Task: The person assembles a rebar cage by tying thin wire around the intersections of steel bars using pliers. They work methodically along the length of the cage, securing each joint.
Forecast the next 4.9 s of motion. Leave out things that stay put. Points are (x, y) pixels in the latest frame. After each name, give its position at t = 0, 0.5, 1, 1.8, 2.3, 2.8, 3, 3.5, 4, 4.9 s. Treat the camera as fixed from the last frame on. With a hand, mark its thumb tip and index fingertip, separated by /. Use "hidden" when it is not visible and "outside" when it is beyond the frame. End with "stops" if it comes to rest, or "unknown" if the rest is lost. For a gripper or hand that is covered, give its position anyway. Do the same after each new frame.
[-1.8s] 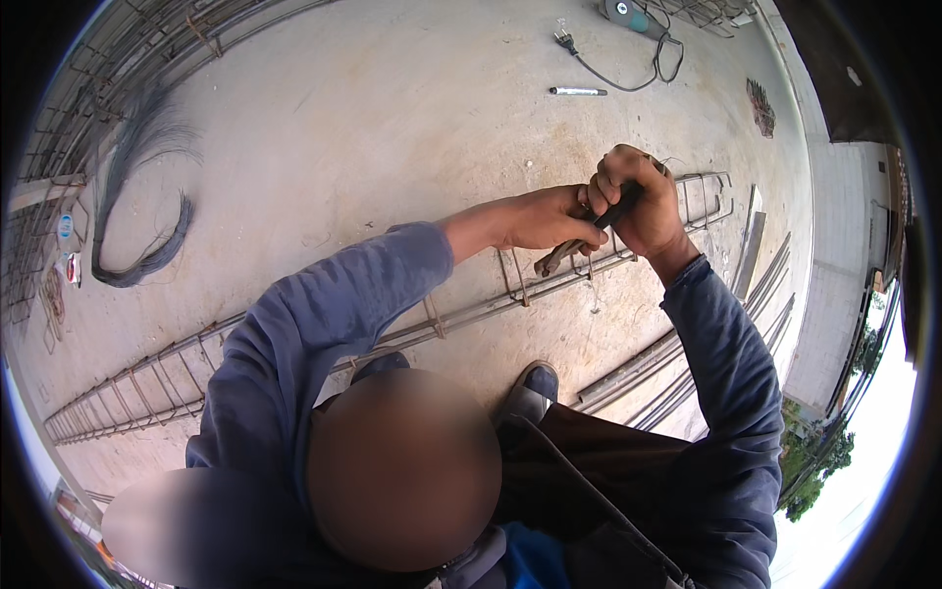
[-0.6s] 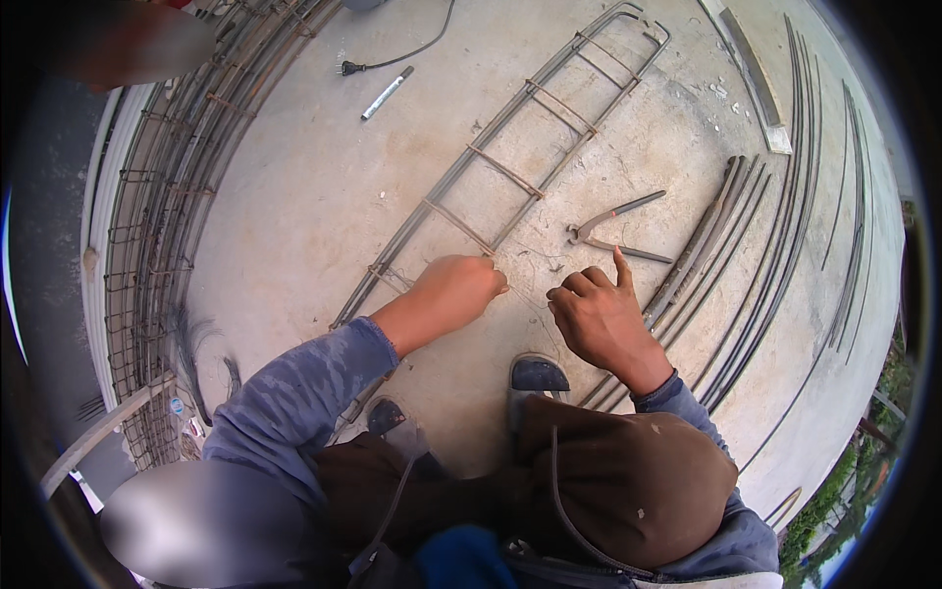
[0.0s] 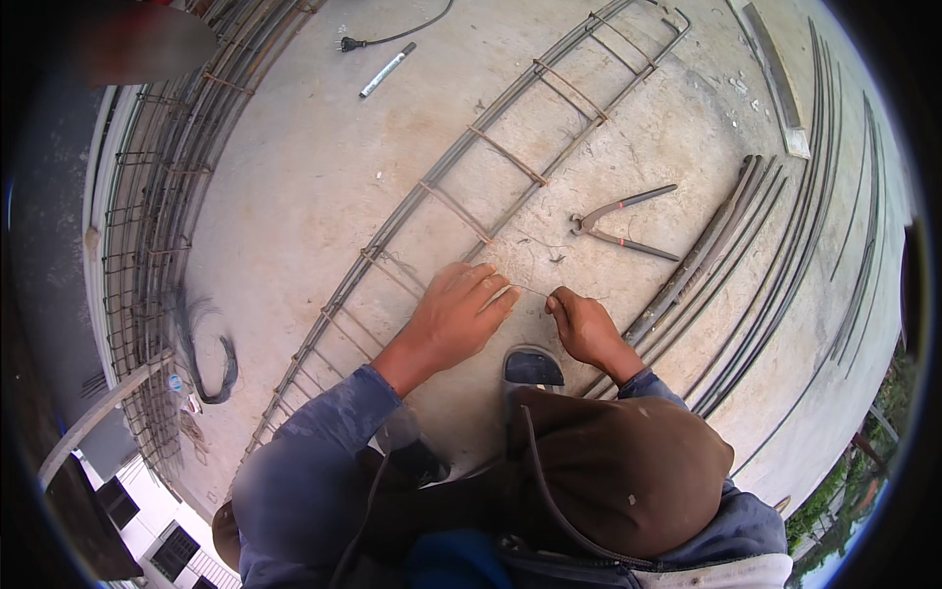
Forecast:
thin tie wire strand: (531, 290) (494, 249) (464, 245) (499, 245) (496, 238) (502, 234) (496, 223) (501, 238) (500, 233) (507, 260)
left hand: (499, 299)/(505, 284) (485, 236)/(483, 235) (473, 256)/(475, 248) (483, 243)/(477, 241) (492, 243)/(474, 243) (499, 242)/(484, 243) (496, 242)/(479, 243) (493, 234)/(495, 241) (492, 229)/(484, 244) (491, 244)/(470, 245)
right hand: (552, 304)/(555, 308) (504, 259)/(505, 268) (453, 253)/(464, 246) (511, 251)/(511, 256) (500, 235)/(508, 226) (511, 230)/(510, 215) (520, 224)/(520, 197) (508, 249)/(512, 240) (513, 236)/(522, 236) (627, 244)/(633, 194)

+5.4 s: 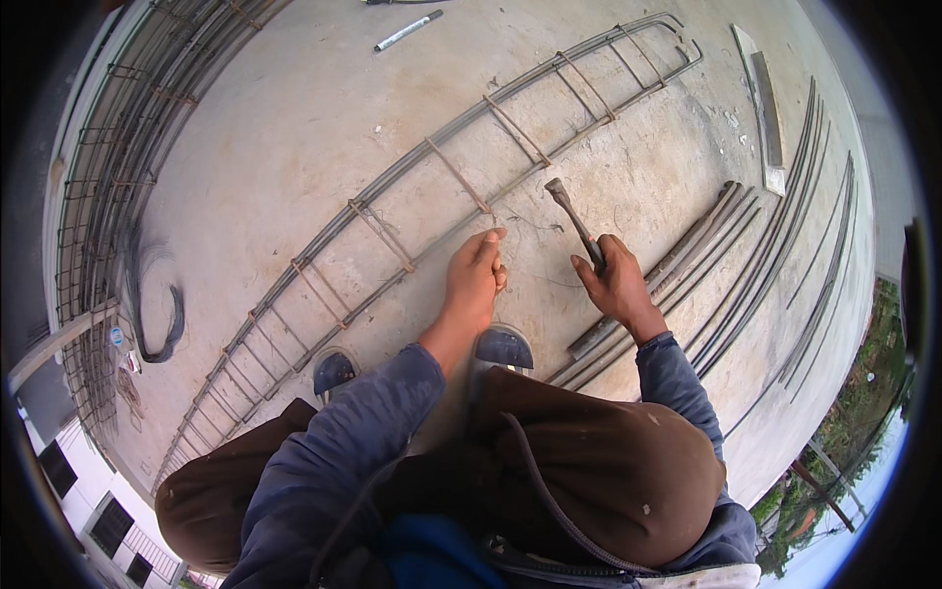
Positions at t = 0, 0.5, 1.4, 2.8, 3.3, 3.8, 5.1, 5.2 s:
steel tying pliers: (580, 228) (535, 241) (541, 171) (531, 266) (548, 261) (519, 267) (512, 283) (512, 279)
thin tie wire strand: (497, 224) (505, 229) hidden hidden hidden hidden (471, 222) (473, 217)
left hand: (494, 235)/(506, 233) (508, 241)/(525, 243) (519, 170)/(523, 166) (533, 212)/(535, 237) (533, 202)/(548, 230) (493, 231)/(520, 231) (468, 228)/(450, 236) (466, 224)/(447, 231)
right hand: (584, 256)/(597, 256) (559, 271)/(573, 263) (572, 151)/(575, 138) (536, 312)/(546, 304) (561, 295)/(573, 272) (519, 313)/(536, 327) (514, 296)/(508, 321) (513, 291)/(503, 318)

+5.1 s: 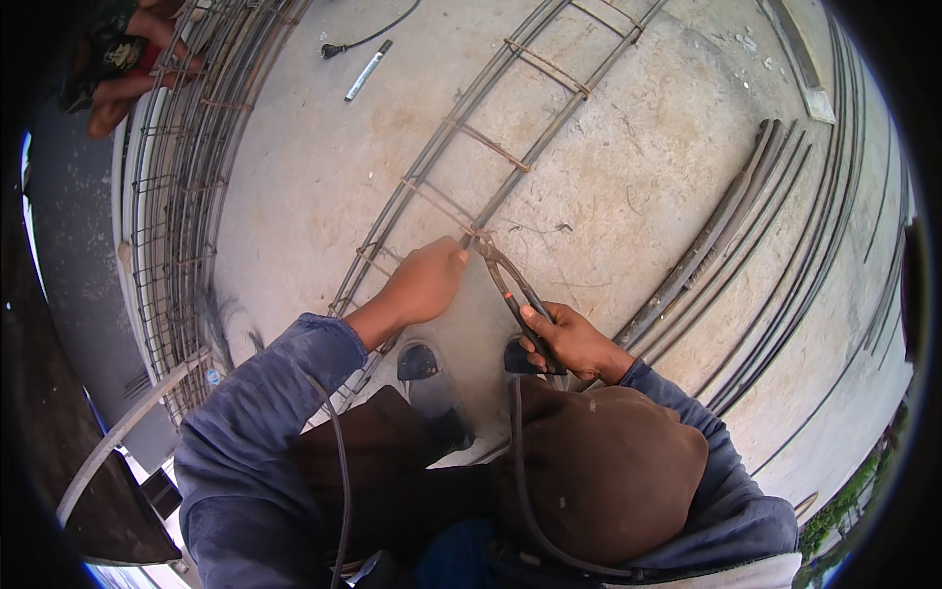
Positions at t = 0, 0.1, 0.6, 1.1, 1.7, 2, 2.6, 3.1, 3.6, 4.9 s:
steel tying pliers: (517, 297) (515, 295) (514, 286) (540, 271) (645, 254) stops
thin tie wire strand: (468, 244) (467, 240) (471, 240) (473, 243) (496, 276) (471, 256) (416, 191) (417, 180) (430, 174) (420, 177)
left hand: (464, 252)/(453, 262) (458, 251)/(447, 259) (461, 253)/(449, 255) (466, 256)/(454, 260) (489, 279)/(485, 282) (461, 258)/(470, 252) (398, 179)/(408, 202) (414, 170)/(421, 171) (421, 168)/(428, 173) (407, 176)/(408, 175)
right hand: (522, 310)/(525, 333) (520, 305)/(517, 332) (504, 321)/(526, 343) (548, 290)/(577, 295) (514, 289)/(507, 261) (492, 267)/(486, 252) (435, 208)/(444, 208) (407, 212)/(420, 193) (440, 213)/(431, 186) (431, 215)/(427, 192)

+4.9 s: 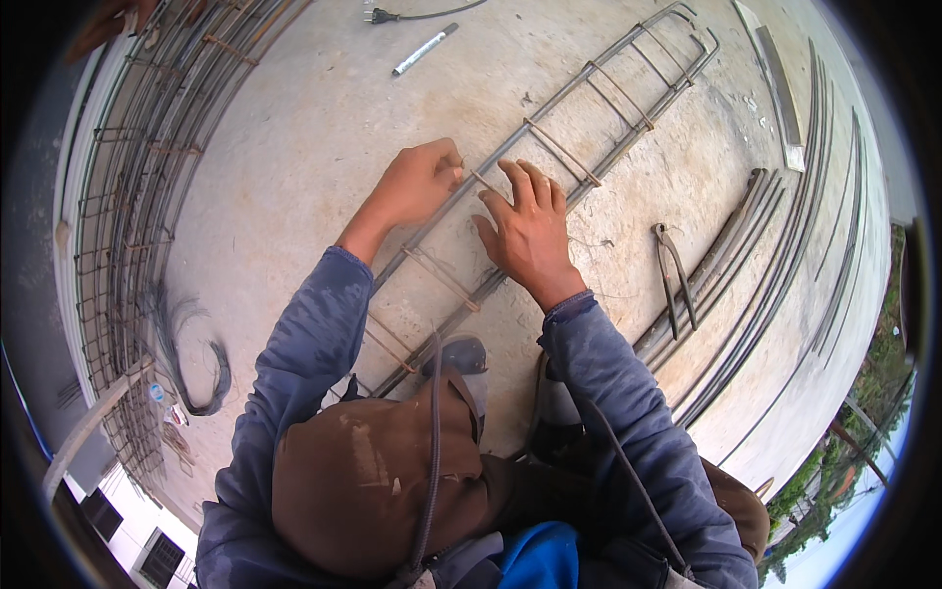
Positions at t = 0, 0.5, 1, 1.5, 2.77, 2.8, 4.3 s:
right hand: (486, 217)/(488, 191) (487, 170)/(493, 167) (464, 162)/(462, 150) (521, 171)/(516, 160) (477, 164)/(486, 160) (477, 164)/(485, 162) (661, 286)/(675, 276)

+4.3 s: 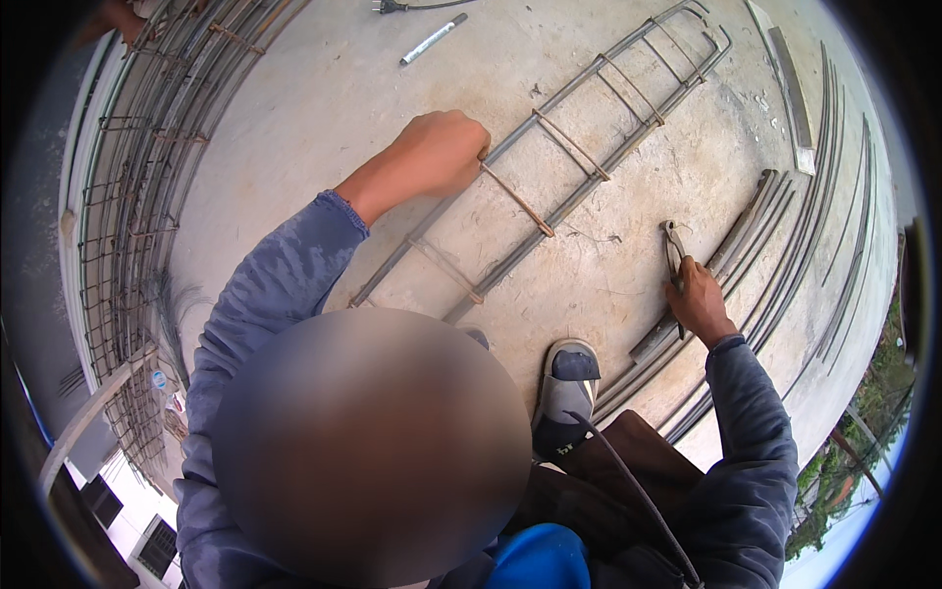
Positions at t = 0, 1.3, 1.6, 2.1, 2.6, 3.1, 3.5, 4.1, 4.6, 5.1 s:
steel tying pliers: (679, 268) (514, 94) (501, 105) (514, 111) (474, 98) (442, 87) (447, 87) (455, 86) (447, 102) (377, 98)
left hand: (466, 164)/(464, 155) (470, 164)/(473, 152) (474, 159)/(482, 146) (540, 123)/(526, 100) (493, 92)/(480, 101) (488, 87)/(470, 101) (508, 108)/(491, 92) (513, 78)/(493, 78) (480, 104)/(473, 100) (236, 305)/(214, 293)
right hand: (669, 286)/(683, 275) (544, 171)/(527, 128) (513, 136)/(523, 120) (527, 95)/(496, 68) (395, 23)/(416, 20) (335, 19)/(361, 34) (374, 5)/(417, 40) outside/(391, 50) (331, 8)/(376, 39) (413, 96)/(437, 98)

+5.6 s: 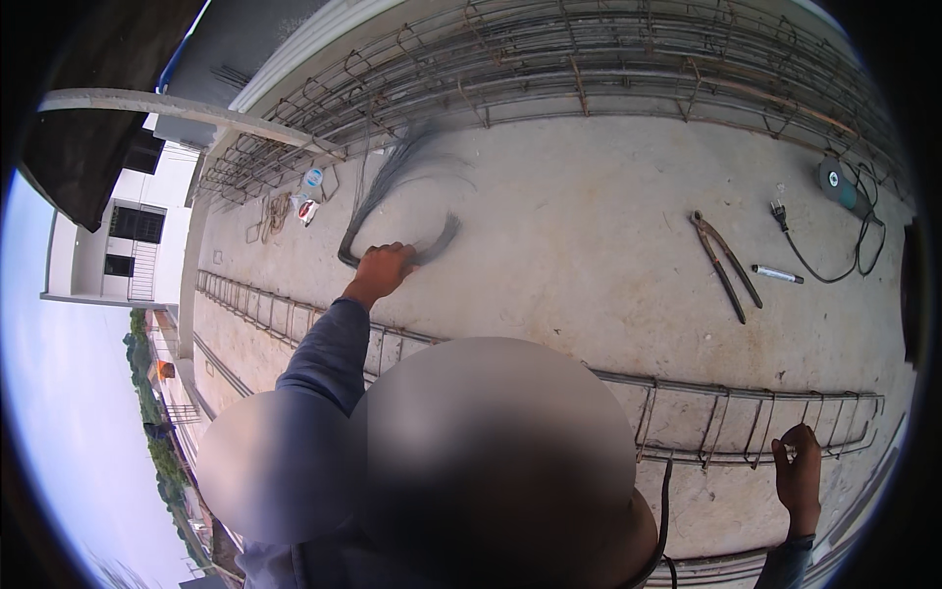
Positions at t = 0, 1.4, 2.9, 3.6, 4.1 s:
bent bundle of tie wire: (350, 247) (642, 495) (531, 205) stops
left hand: (417, 268)/(414, 252) (555, 352)/(478, 128) (649, 245)/(621, 218) (759, 125)/(771, 148) (870, 186)/(859, 206)
right hand: (779, 445)/(788, 443) (695, 466)/(695, 393) unknown

